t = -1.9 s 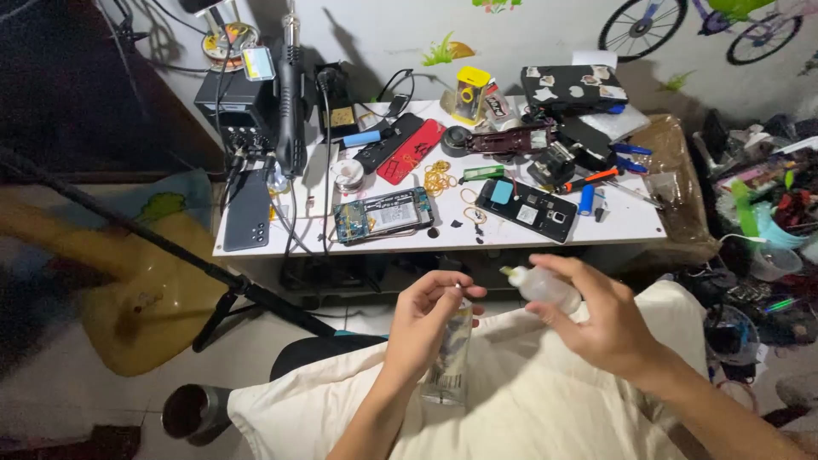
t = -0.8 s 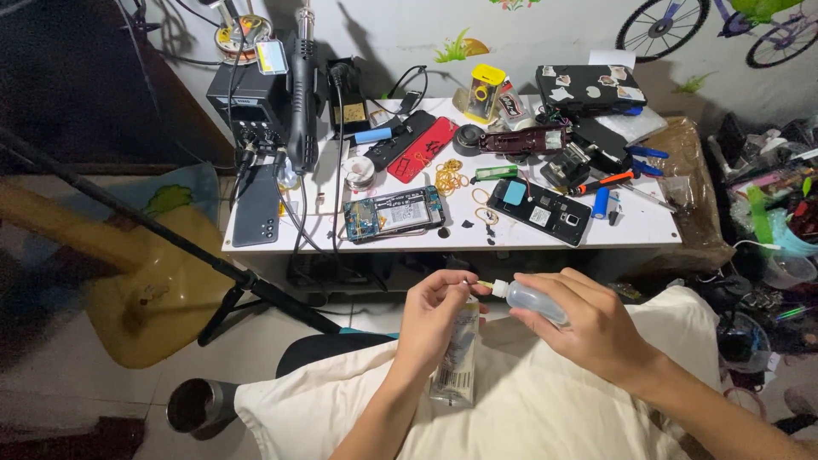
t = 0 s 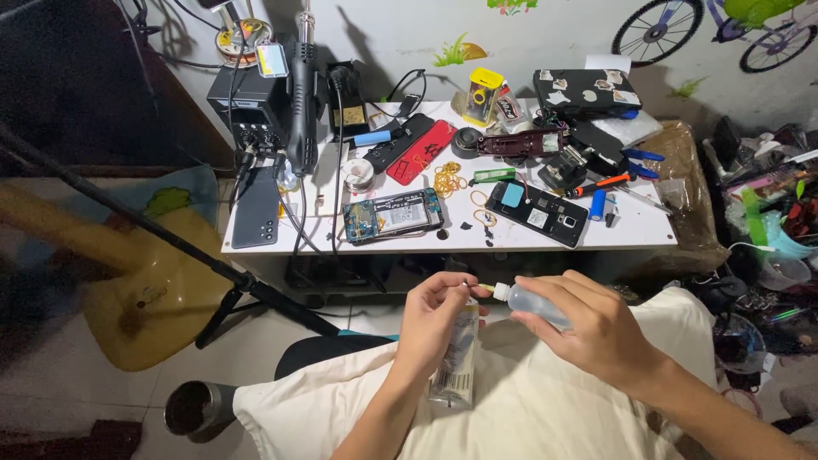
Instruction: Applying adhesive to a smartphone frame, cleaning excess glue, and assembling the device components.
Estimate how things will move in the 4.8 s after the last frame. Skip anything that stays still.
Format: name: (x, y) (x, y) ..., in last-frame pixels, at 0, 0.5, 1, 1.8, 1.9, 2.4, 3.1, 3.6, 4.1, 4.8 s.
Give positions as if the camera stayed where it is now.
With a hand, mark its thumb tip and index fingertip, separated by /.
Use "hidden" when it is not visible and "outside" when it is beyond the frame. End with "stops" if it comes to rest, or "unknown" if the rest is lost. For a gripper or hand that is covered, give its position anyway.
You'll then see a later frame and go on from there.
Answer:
yellow and silver T-7000 glue tube: (458, 358) (457, 360) (467, 368) (474, 382) (473, 384) (473, 387) (474, 389) (472, 385) (482, 390) (455, 384)
translucent needle-tip squeeze bottle: (534, 304) (612, 259) (664, 202) (606, 376) (613, 383) (624, 405) (632, 409) (637, 395) (694, 204) (647, 200)
left hand: (466, 283)/(477, 286) (461, 283)/(458, 288) (474, 291)/(469, 307) (496, 352)/(499, 360) (499, 354)/(501, 361) (499, 354)/(502, 362) (500, 353)/(501, 359) (476, 341)/(493, 357) (495, 335)/(505, 345) (432, 346)/(430, 351)
right hand: (515, 316)/(518, 282) (586, 273)/(616, 233) (647, 205)/(668, 187) (581, 401)/(578, 346) (583, 406)/(582, 350) (595, 422)/(588, 372) (604, 425)/(593, 375) (610, 413)/(603, 357) (679, 211)/(700, 185) (637, 204)/(671, 174)

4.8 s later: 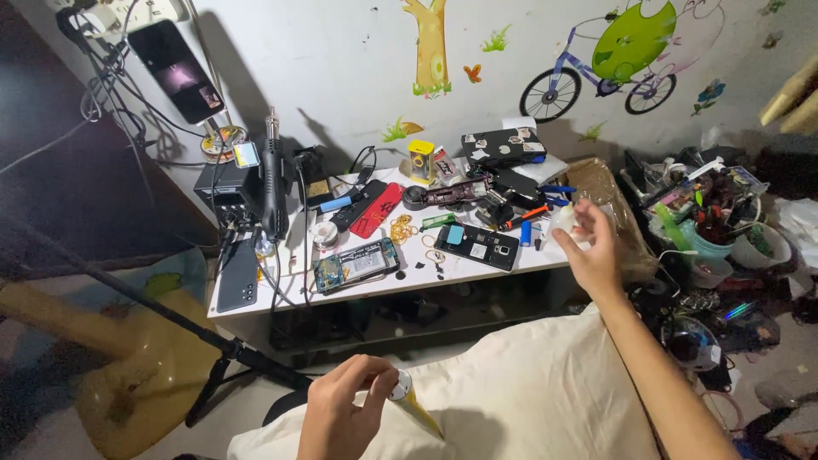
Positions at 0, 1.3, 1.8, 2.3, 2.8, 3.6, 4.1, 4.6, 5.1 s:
yellow and silver T-7000 glue tube: (414, 404) (405, 411) (409, 408) (411, 414) (444, 381) (451, 392) (441, 396) (432, 387) (441, 258)
left hand: (390, 372)/(390, 378) (383, 407)/(381, 415) (396, 411)/(398, 411) (397, 397)/(399, 416) (399, 392)/(397, 401) (438, 393)/(433, 408) (420, 414)/(418, 410) (401, 384)/(384, 413) (357, 285)/(334, 310)
right hand: (556, 230)/(578, 203) (395, 437)/(382, 410) (395, 436)/(401, 413) (399, 435)/(406, 412) (429, 402)/(422, 363) (441, 402)/(433, 364) (432, 413)/(417, 376) (429, 386)/(416, 362) (420, 266)/(431, 237)

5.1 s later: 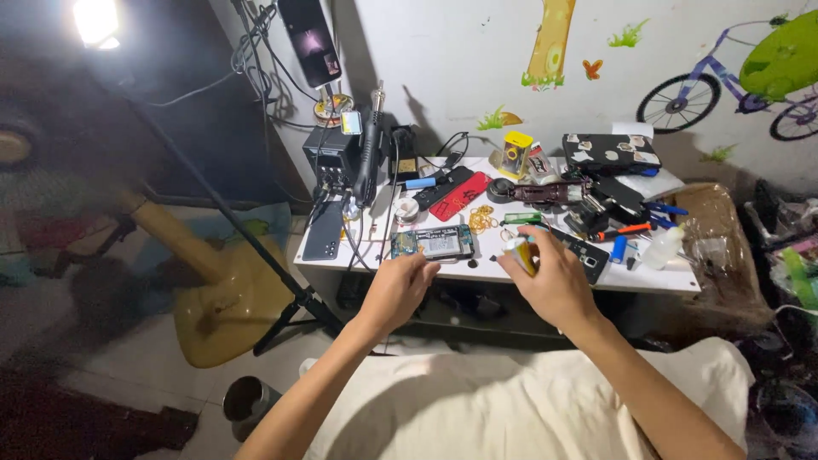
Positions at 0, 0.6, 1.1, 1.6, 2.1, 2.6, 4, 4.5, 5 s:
yellow and silver T-7000 glue tube: (525, 257) (484, 216) (497, 214) (477, 224) stops
black smartphone with exposed internals: (432, 243) (444, 242) (415, 187) (432, 227) (419, 231) (436, 239) (368, 232) (348, 234) (343, 236)
left hand: (436, 266)/(410, 284) (434, 267)/(452, 206) (420, 188)/(416, 159) (423, 225)/(414, 220) (396, 244)/(437, 206) (415, 232)/(415, 202) (337, 226)/(368, 196) (316, 232)/(354, 202) (316, 233)/(344, 205)
right hand: (502, 260)/(519, 234) (474, 218)/(500, 189) (481, 204)/(482, 195) (500, 251)/(513, 241) (484, 284)/(478, 254) (456, 293)/(443, 271) (461, 212)/(455, 211) (437, 196)/(437, 202) (429, 214)/(428, 218)

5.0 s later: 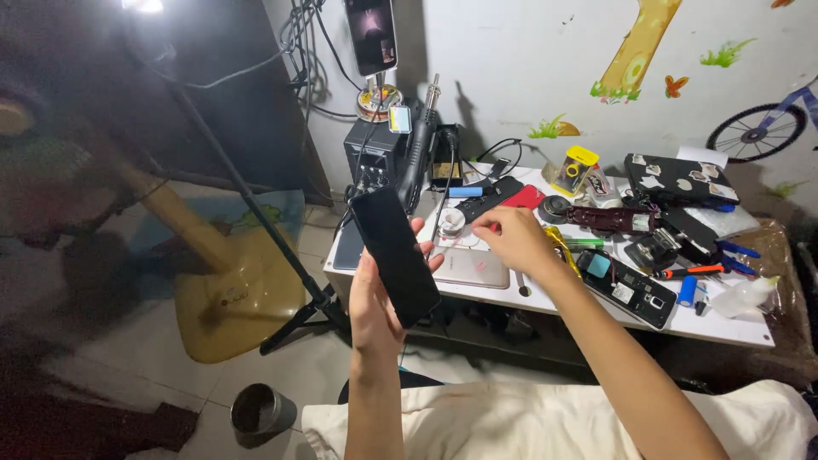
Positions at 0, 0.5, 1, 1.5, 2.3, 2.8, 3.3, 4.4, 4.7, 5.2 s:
black smartphone with exposed internals: (395, 257) (508, 302) (555, 347) (561, 354) (562, 348) (590, 372) (592, 395) (578, 395) (589, 398) (590, 392)
left hand: (370, 255)/(397, 219) (505, 317)/(501, 246) (548, 390)/(533, 282) (556, 392)/(550, 290) (579, 396)/(525, 296) (610, 423)/(566, 341) (574, 396)/(570, 359) (580, 392)/(557, 380) (587, 405)/(561, 372) (613, 452)/(564, 376)
right hand: (476, 229)/(473, 233) (571, 263)/(603, 207) (578, 354)/(681, 346) (583, 357)/(605, 315) (605, 390)/(578, 268) (630, 423)/(581, 296) (625, 448)/(566, 323) (600, 452)/(555, 339) outside/(565, 338) (625, 459)/(574, 324)

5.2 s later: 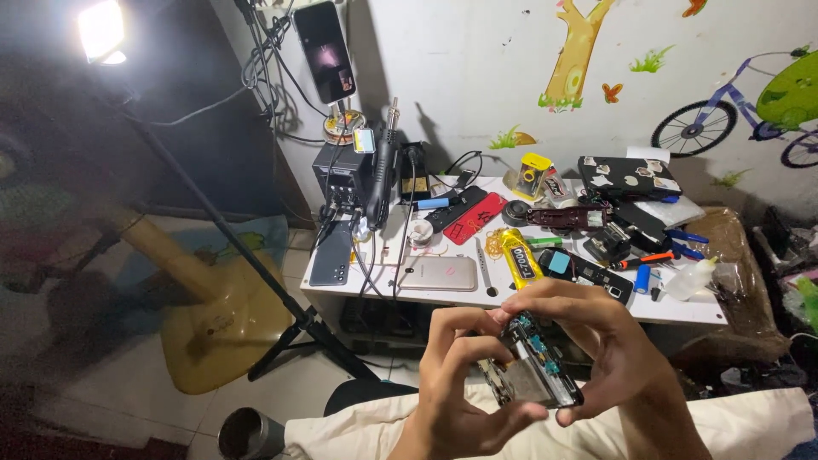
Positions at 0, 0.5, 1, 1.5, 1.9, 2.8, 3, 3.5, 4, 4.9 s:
black smartphone with exposed internals: (530, 365) (500, 324) (489, 340) (453, 312) (451, 313) (446, 315) (445, 319) (502, 376) (521, 378) (530, 369)
left hand: (544, 412)/(507, 353) (513, 368)/(487, 293) (455, 351)/(471, 263) (404, 293)/(473, 272) (403, 295)/(470, 274) (399, 294)/(455, 265) (399, 300)/(451, 257) (497, 387)/(518, 292) (539, 398)/(548, 305) (553, 401)/(552, 310)
right hand: (566, 423)/(518, 308) (493, 358)/(498, 251) (504, 317)/(524, 243) (482, 387)/(482, 336) (483, 383)/(486, 345) (488, 388)/(493, 352) (486, 403)/(492, 357) (524, 340)/(584, 276) (544, 352)/(565, 269) (555, 356)/(563, 268)

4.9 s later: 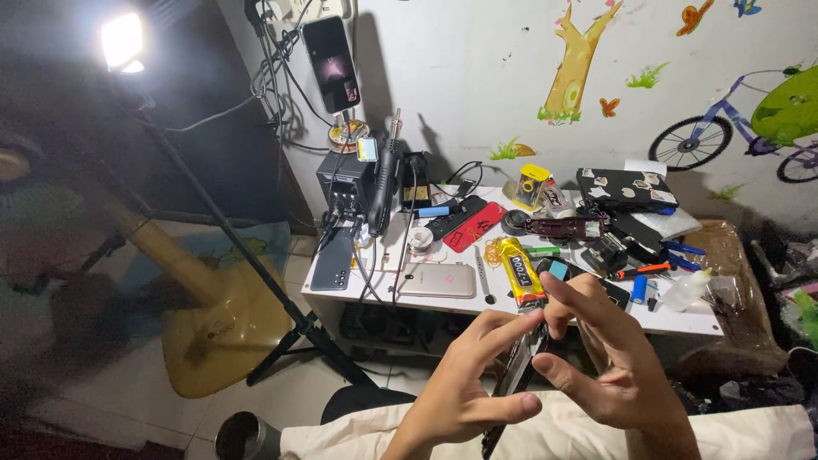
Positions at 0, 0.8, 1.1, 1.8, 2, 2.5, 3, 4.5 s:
black smartphone with exposed internals: (518, 371) (520, 375) (523, 375) (521, 365) (520, 359) (523, 378) (518, 400) (471, 367)
left hand: (539, 401)/(540, 314) (537, 402)/(542, 319) (539, 404)/(545, 321) (541, 402)/(533, 324) (541, 410)/(518, 341) (529, 431)/(497, 319) (530, 445)/(506, 348) (475, 409)/(449, 316)
right hand: (542, 359)/(550, 273) (554, 368)/(553, 286) (553, 367)/(557, 281) (553, 366)/(558, 279) (548, 385)/(566, 274) (538, 421)/(549, 278) outside/(567, 323) (625, 325)/(625, 282)

